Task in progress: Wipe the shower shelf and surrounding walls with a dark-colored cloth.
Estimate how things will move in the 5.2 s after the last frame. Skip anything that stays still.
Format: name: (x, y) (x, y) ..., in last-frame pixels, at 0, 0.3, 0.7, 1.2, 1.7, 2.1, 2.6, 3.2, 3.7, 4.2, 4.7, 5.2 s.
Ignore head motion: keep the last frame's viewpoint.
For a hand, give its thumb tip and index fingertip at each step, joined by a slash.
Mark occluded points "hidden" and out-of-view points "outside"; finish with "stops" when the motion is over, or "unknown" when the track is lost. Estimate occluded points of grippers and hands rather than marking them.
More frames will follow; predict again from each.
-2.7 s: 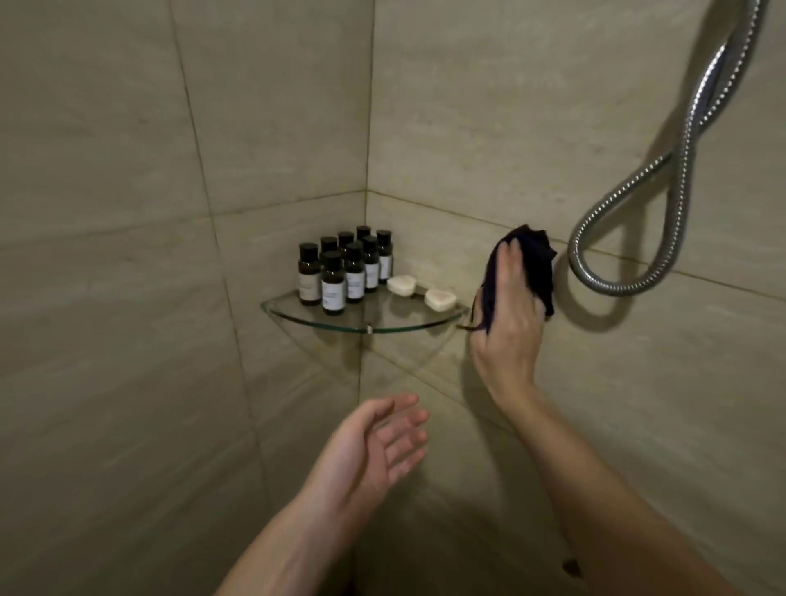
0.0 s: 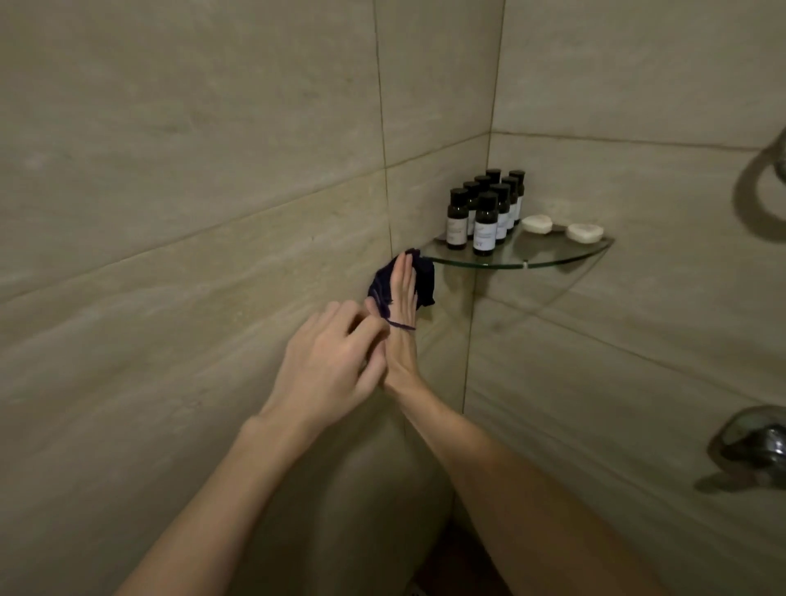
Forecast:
dark navy cloth: hidden (426, 313) (443, 374) (449, 368) (413, 374) (382, 325) (442, 446) outside hidden hidden hidden hidden
left hand: (380, 343)/(377, 330) (389, 363)/(388, 359) (392, 363)/(386, 363) (389, 367)/(386, 367) (393, 378)/(391, 377) (330, 331)/(393, 341) (408, 401)/(420, 385) outside unknown

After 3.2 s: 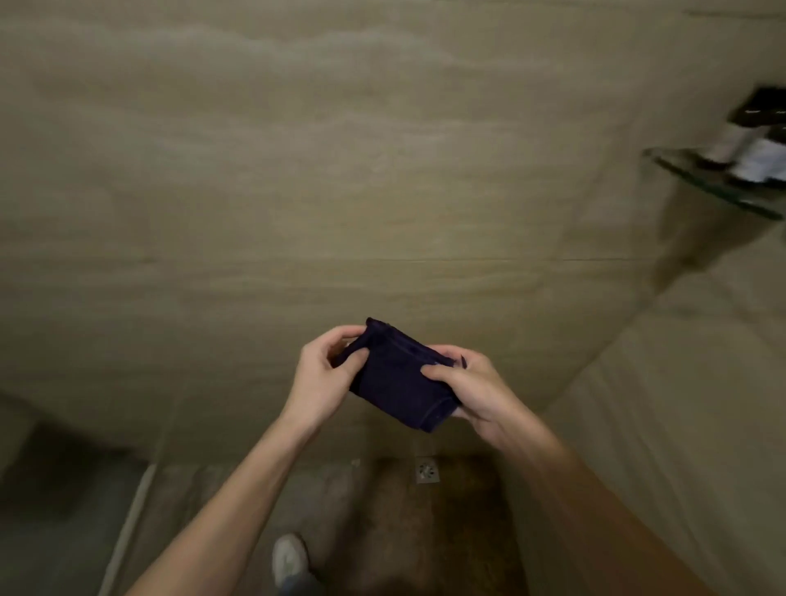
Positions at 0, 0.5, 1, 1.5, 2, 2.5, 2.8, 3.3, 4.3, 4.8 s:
dark navy cloth: (399, 375) (66, 569) outside outside outside outside outside outside outside outside
left hand: (364, 352)/(375, 334) (33, 593)/(48, 548) outside outside unknown
right hand: (424, 370)/(418, 353) (31, 546)/(55, 549) outside outside outside outside outside outside outside outside

